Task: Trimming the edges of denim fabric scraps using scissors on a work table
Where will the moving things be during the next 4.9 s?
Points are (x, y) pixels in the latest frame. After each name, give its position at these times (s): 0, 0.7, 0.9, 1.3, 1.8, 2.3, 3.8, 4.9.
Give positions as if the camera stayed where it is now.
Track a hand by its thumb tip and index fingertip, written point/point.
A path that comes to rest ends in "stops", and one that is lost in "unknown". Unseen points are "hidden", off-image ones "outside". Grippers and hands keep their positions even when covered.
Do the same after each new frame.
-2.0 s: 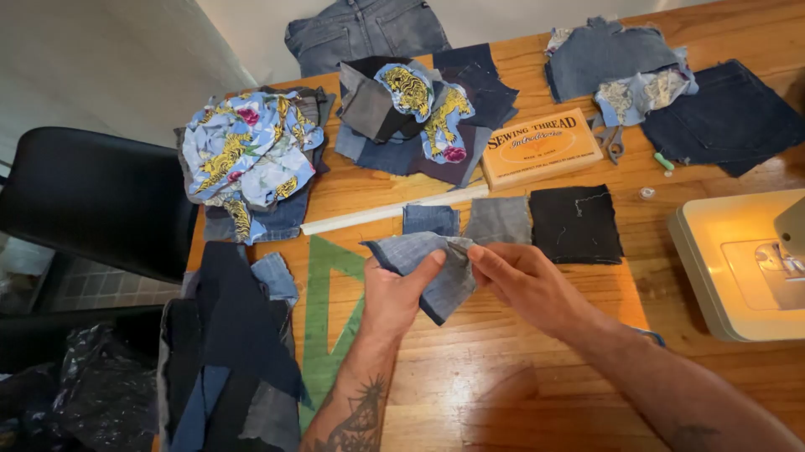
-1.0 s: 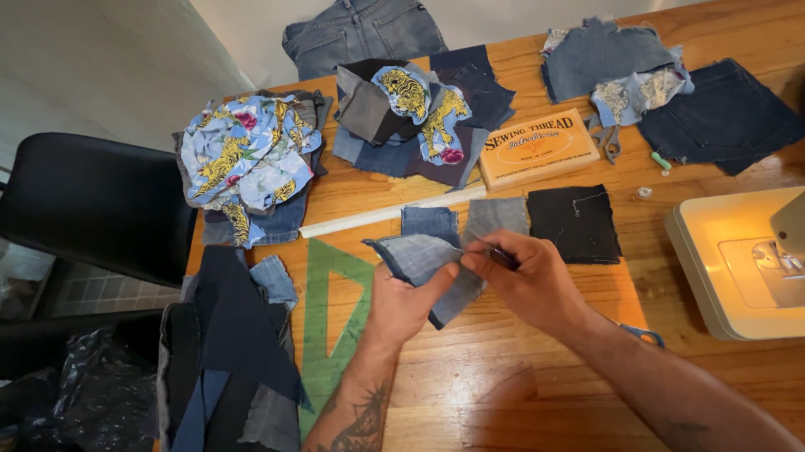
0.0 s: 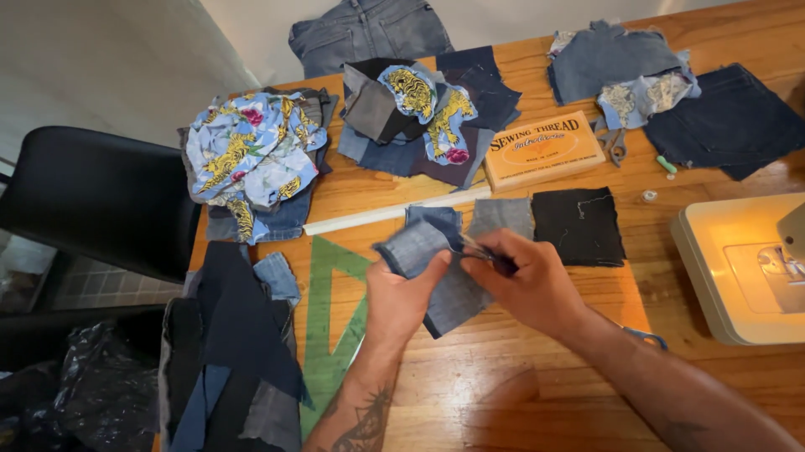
left hand: (453, 253)/(442, 250) (440, 243)/(427, 237) (437, 241)/(422, 233) (441, 244)/(431, 237) (448, 244)/(438, 238) (448, 245)/(439, 240) (449, 245)/(439, 238) (442, 239)/(452, 256)
right hand: (470, 264)/(472, 256) (471, 268)/(477, 278) (463, 275)/(476, 274) (466, 262)/(481, 269) (469, 260)/(482, 267) (467, 261)/(485, 268) (472, 256)/(487, 263) (469, 261)/(473, 245)

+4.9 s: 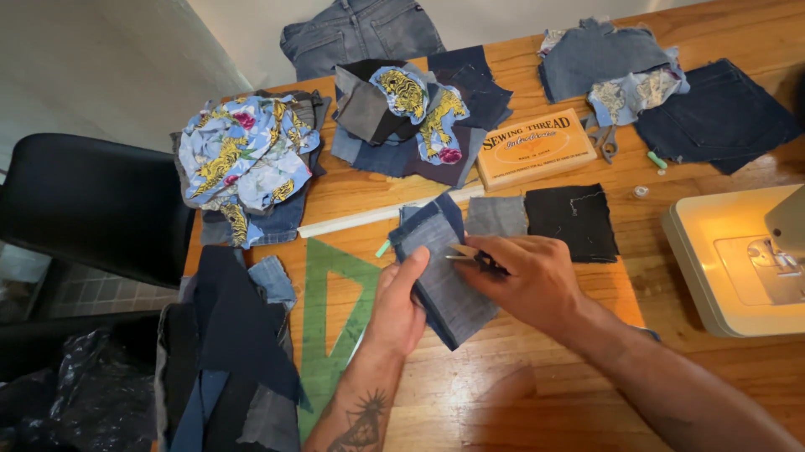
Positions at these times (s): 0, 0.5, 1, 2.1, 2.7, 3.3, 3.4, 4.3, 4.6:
blue denim scrap with dark edges: (447, 276) (441, 273) (429, 269) (431, 266) (435, 267) (435, 267) (436, 267) (441, 269) (445, 275)
small purple thread snips: (479, 260) (488, 248) (470, 260) (469, 251) stops
left hand: (437, 237)/(446, 254) (456, 255)/(441, 238) (435, 244)/(422, 235) (440, 245)/(426, 227) (445, 248)/(431, 230) (435, 252)/(429, 235) (438, 251)/(433, 234) (448, 260)/(440, 241) (449, 264)/(441, 245)
right hand: (464, 259)/(468, 243) (473, 257)/(472, 259) (467, 268)/(475, 279) (461, 262)/(484, 264) (465, 259)/(487, 264) (468, 258)/(489, 259) (468, 259)/(489, 259) (468, 262)/(486, 258) (468, 263)/(485, 254)

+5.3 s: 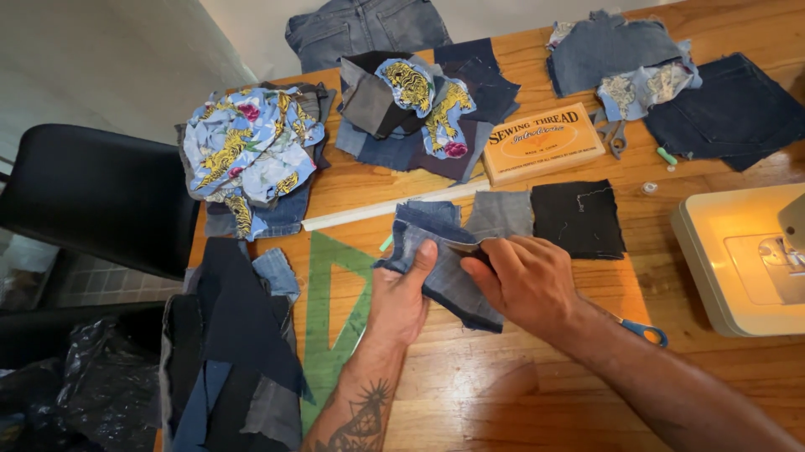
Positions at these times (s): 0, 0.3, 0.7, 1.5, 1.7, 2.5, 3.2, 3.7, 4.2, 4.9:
left hand: (437, 236)/(437, 230) (437, 234)/(439, 228) (444, 245)/(444, 237) (442, 236)/(442, 238) (448, 250)/(448, 254) (448, 246)/(438, 251) (432, 235)/(430, 226) (434, 236)/(430, 223) (443, 245)/(433, 234) (447, 240)/(435, 227)

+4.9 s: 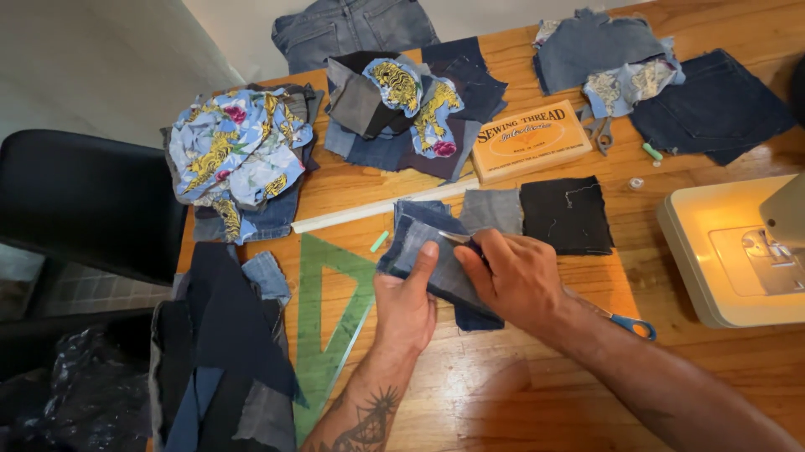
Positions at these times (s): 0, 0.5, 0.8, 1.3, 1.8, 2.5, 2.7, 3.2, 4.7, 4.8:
blue denim scrap with dark edges: (441, 264) (445, 266) (445, 266) (446, 271) (445, 272) (447, 275) (447, 275) (450, 278) (446, 284) (446, 285)
left hand: (436, 239)/(425, 227) (445, 243)/(434, 230) (447, 243)/(436, 231) (445, 244)/(438, 236) (446, 240)/(434, 231) (446, 244)/(439, 241) (446, 248)/(439, 244) (448, 251)/(443, 251) (441, 244)/(438, 251) (440, 246)/(439, 256)
right hand: (462, 251)/(478, 251) (462, 252)/(480, 249) (465, 255)/(481, 252) (461, 256)/(479, 249) (462, 256)/(479, 257) (461, 259)/(481, 258) (461, 261)/(483, 261) (463, 259)/(483, 259) (467, 236)/(471, 281) (467, 235)/(472, 281)

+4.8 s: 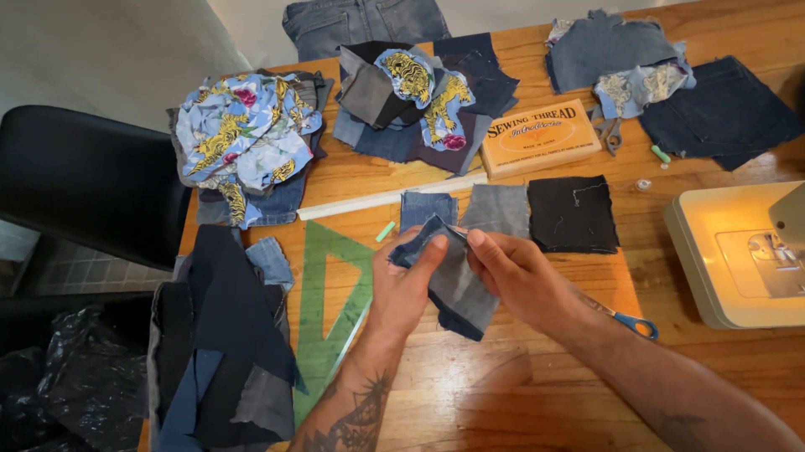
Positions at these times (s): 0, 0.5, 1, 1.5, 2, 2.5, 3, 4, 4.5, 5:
small purple thread snips: (460, 235) (461, 235) (464, 235) (457, 241) (461, 239) (463, 241) (458, 239) (459, 242) (462, 240) (489, 241)
right hand: (475, 228)/(478, 274) (469, 232)/(473, 271) (473, 234)/(477, 275) (467, 241)/(478, 282) (476, 235)/(476, 280) (472, 239)/(474, 280) (472, 243)/(479, 281) (470, 240)/(476, 282) (471, 240)/(483, 280) (465, 239)/(463, 234)

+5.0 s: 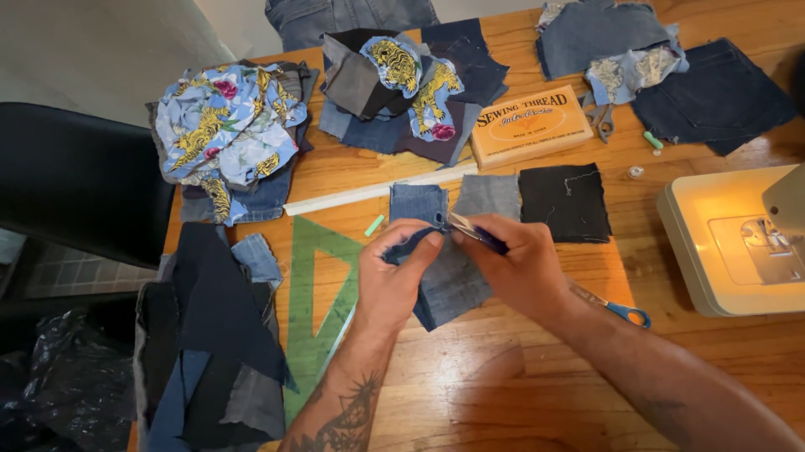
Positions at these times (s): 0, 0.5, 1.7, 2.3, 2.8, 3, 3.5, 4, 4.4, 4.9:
blue denim scrap with dark edges: (448, 276) (450, 267) (459, 233) (493, 225) (475, 233) (454, 299) (445, 307) (452, 296) (458, 293) (465, 284)
small purple thread snips: (479, 234) (501, 200) (558, 154) (620, 120) (603, 128) (547, 172) (502, 242) (504, 233) (499, 228) (522, 208)
left hand: (440, 234)/(437, 237) (435, 239)/(429, 241) (427, 227)/(436, 219) (445, 252)/(444, 248) (412, 227)/(424, 234) (453, 271)/(448, 264) (447, 277)/(446, 243) (430, 256)/(433, 245) (424, 263)/(430, 250) (383, 259)/(389, 242)
right hand: (454, 232)/(453, 227) (478, 221)/(480, 225) (533, 156)/(551, 192) (591, 115)/(605, 161) (582, 125)/(582, 154) (512, 165)/(514, 175) (452, 268)/(494, 256) (449, 257)/(495, 248) (461, 246)/(495, 241) (515, 243)/(530, 226)

